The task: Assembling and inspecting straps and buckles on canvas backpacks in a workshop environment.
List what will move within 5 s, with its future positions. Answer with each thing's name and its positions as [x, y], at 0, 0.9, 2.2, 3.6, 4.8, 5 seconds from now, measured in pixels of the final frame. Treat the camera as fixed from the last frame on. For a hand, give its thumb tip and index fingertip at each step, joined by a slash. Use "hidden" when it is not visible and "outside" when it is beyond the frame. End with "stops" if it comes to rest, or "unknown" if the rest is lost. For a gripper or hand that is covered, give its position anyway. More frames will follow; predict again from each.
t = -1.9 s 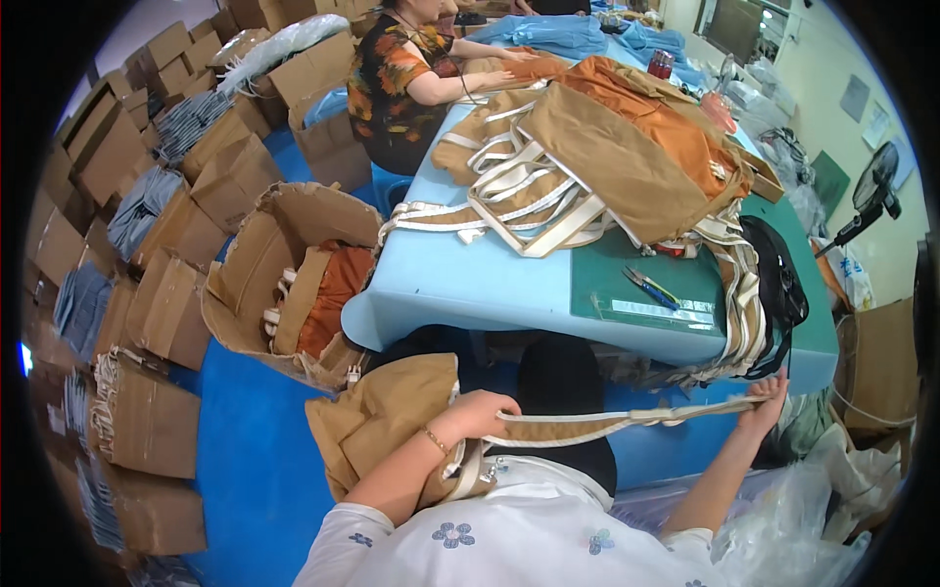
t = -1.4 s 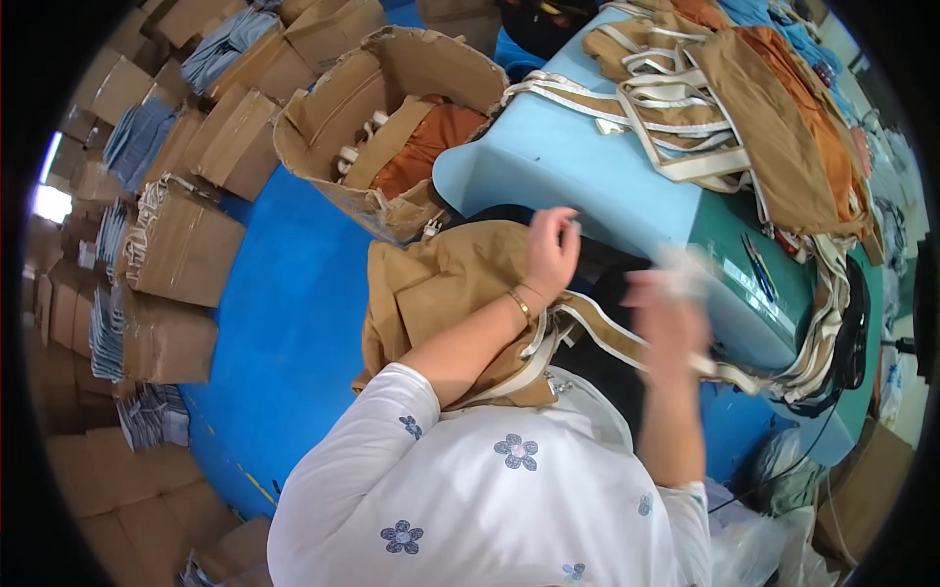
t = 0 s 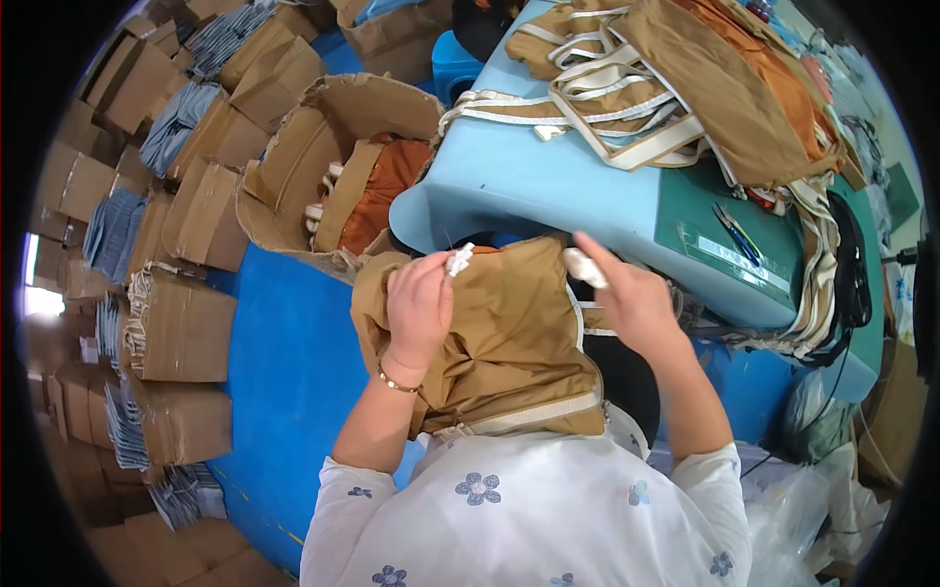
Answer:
tan and orange canvas backpack: [492, 338] [500, 353] [492, 354] [483, 349] stops
left hand: [444, 275]/[442, 266] [475, 308]/[493, 289] [495, 326]/[505, 295] [480, 351]/[473, 324] [471, 359]/[475, 342] [474, 358]/[477, 341]
right hand: [603, 290]/[583, 242] [563, 301]/[534, 269] [537, 334]/[537, 308] [503, 398]/[498, 369] [484, 328]/[491, 318] [485, 324]/[493, 317]

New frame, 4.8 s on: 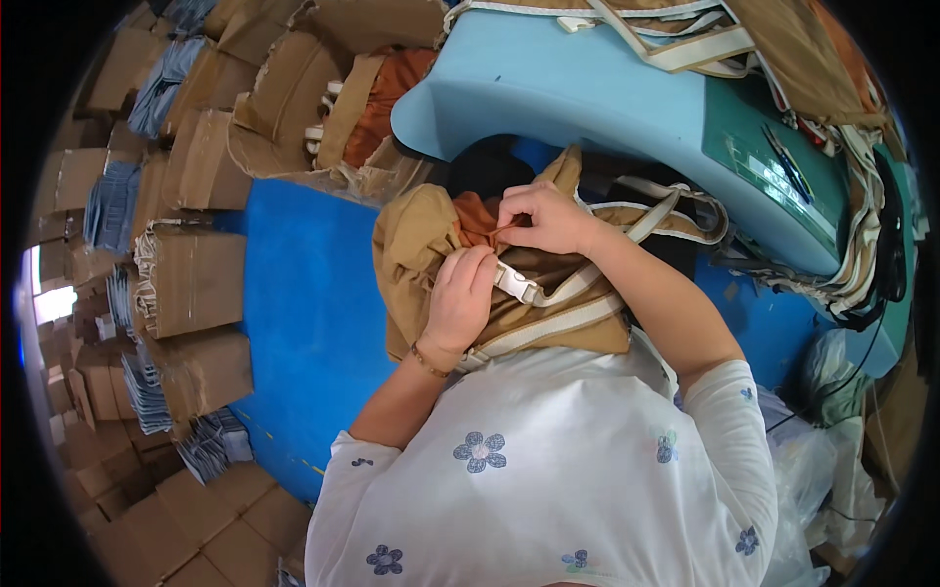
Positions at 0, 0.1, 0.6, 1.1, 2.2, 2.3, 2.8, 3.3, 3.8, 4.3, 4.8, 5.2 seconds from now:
blue-handled thread snips: [789, 163] [789, 163] [789, 163] [730, 145] [528, 254] stops
right hand: [503, 240]/[510, 229] [504, 236]/[513, 228] [718, 126]/[724, 104] [732, 158]/[730, 157] [539, 272]/[542, 242] stops

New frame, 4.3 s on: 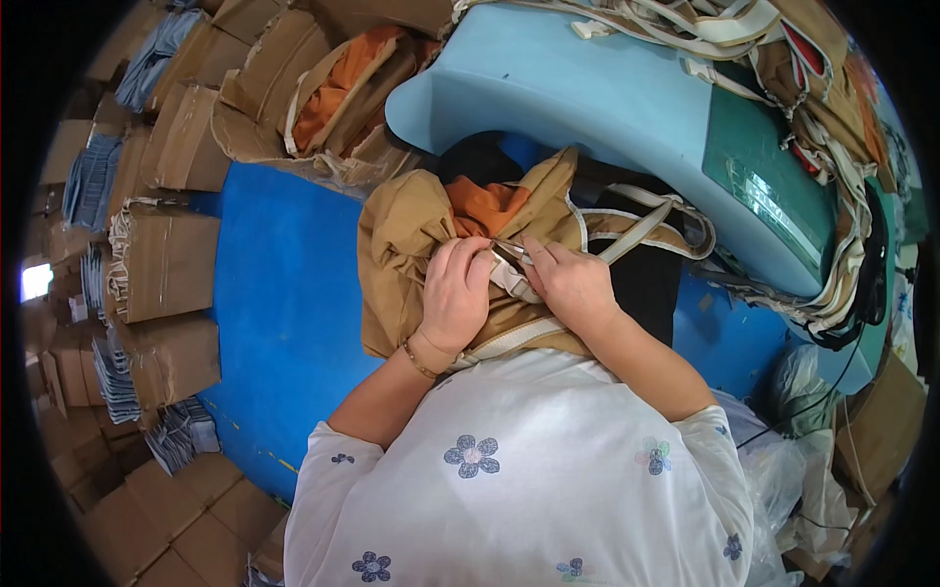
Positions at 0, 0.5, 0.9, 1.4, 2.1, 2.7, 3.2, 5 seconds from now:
tan and orange canvas backpack: [483, 258] [482, 258] [482, 258] [480, 258] [483, 265] [473, 266] [485, 268] [512, 239]
blue-handled thread snips: [517, 252] [520, 253] [517, 254] [532, 251] [540, 253] [576, 248] [630, 242] [689, 82]
left hand: [483, 268]/[487, 254] [484, 266]/[486, 253] [482, 266]/[486, 252] [480, 264]/[481, 250] [434, 235]/[436, 189] [423, 236]/[400, 226] [455, 254]/[452, 235] [470, 203]/[487, 163]
right hand: [528, 266]/[529, 239] [531, 269]/[530, 241] [527, 269]/[528, 240] [531, 265]/[541, 239] [527, 270]/[541, 250] [555, 254]/[567, 234] [585, 254]/[609, 213] [635, 87]/[663, 83]

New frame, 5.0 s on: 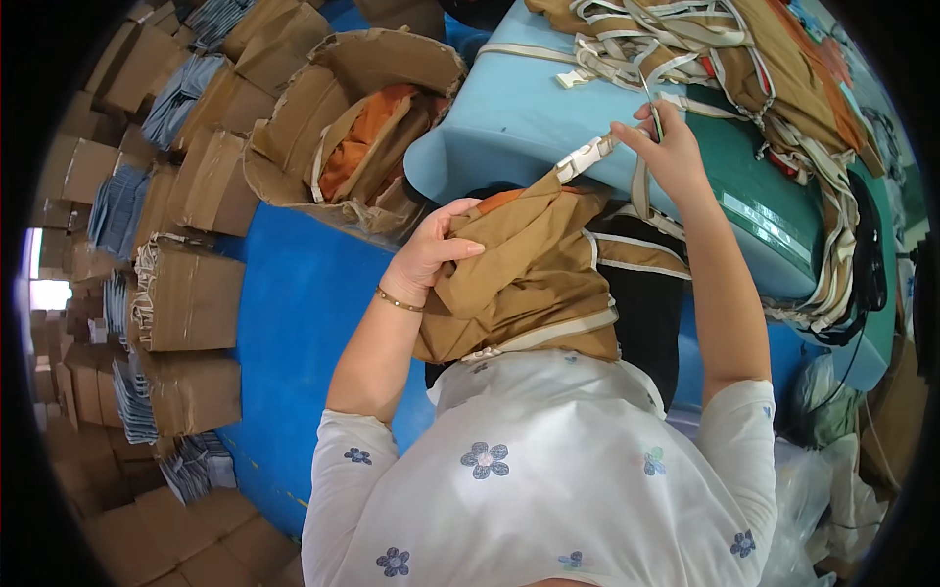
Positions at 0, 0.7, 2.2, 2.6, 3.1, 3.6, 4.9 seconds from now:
tan and orange canvas backpack: [517, 271] [514, 277] [483, 281] [497, 276] stops
blue-handled thread snips: [654, 114] [631, 220] [787, 207] stops
left hand: [479, 242]/[492, 207] [484, 247]/[476, 208] [423, 253]/[431, 260] [499, 253]/[493, 237] [487, 248]/[485, 254] [503, 266]/[492, 273] [524, 288]/[512, 296]
right hand: [612, 128]/[638, 120] [618, 232]/[635, 196] [505, 289]/[524, 269] [493, 309]/[516, 290] [499, 311]/[520, 293] [508, 319]/[520, 302] [531, 301]/[531, 307]

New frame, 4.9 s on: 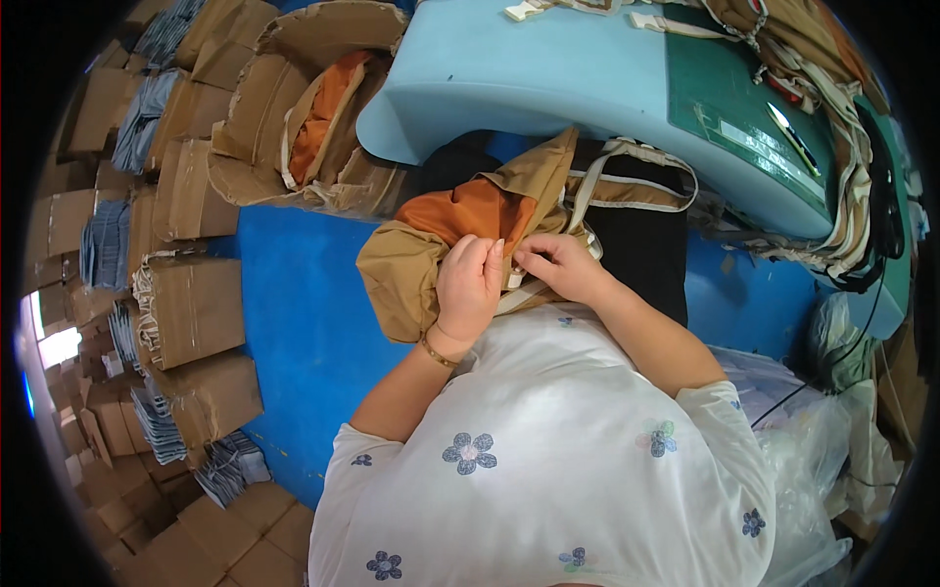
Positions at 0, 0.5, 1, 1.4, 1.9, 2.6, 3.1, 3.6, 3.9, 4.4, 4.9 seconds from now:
blue-handled thread snips: [795, 139] [795, 139] [789, 134] [793, 128] [659, 196] [538, 271] [538, 275] [542, 271] [546, 275] stops
left hand: [503, 247]/[492, 257] [512, 242]/[500, 252] [517, 250]/[501, 261] [530, 259]/[511, 262] [530, 262]/[509, 266] [500, 243]/[496, 258] [502, 249]/[500, 258] [503, 251]/[497, 265] stops
right hand: [514, 260]/[516, 266] [562, 228]/[565, 222] [782, 139]/[786, 129] [799, 133]/[802, 134] [634, 197]/[651, 175] [545, 287]/[541, 248] [547, 290]/[540, 254] [549, 287]/[542, 253] [554, 292]/[547, 257] [555, 295]/[545, 261] [554, 297]/[552, 265]

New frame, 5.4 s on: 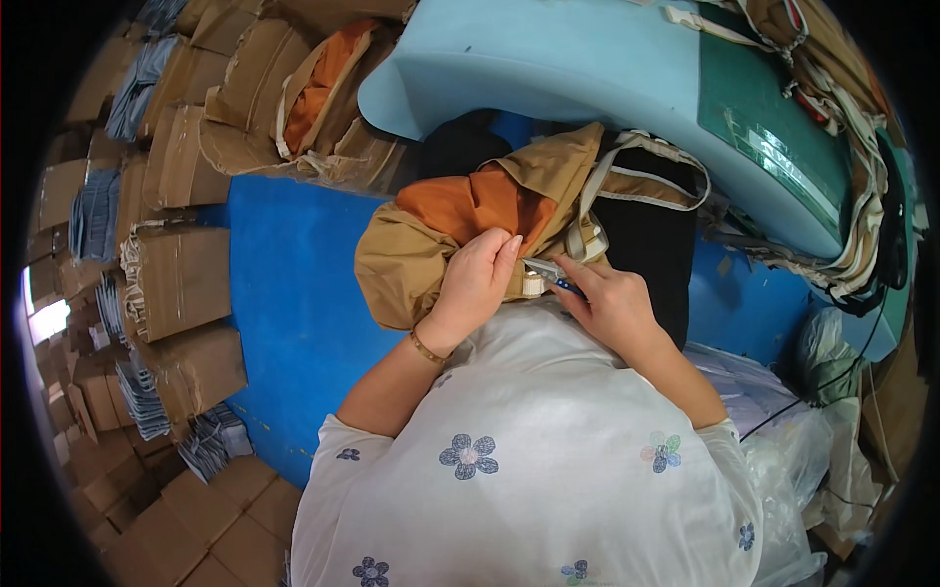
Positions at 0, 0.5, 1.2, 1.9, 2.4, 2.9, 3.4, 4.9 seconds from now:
blue-handled thread snips: [555, 276] [555, 278] [554, 281] [555, 280] [575, 261] [564, 281] [558, 287] [804, 139]
left hand: [517, 241]/[506, 253] [519, 242]/[508, 255] [521, 245]/[511, 256] [523, 248]/[513, 258] [525, 244]/[515, 255] [516, 242]/[507, 230] [515, 243]/[506, 230] [434, 248]/[437, 207]

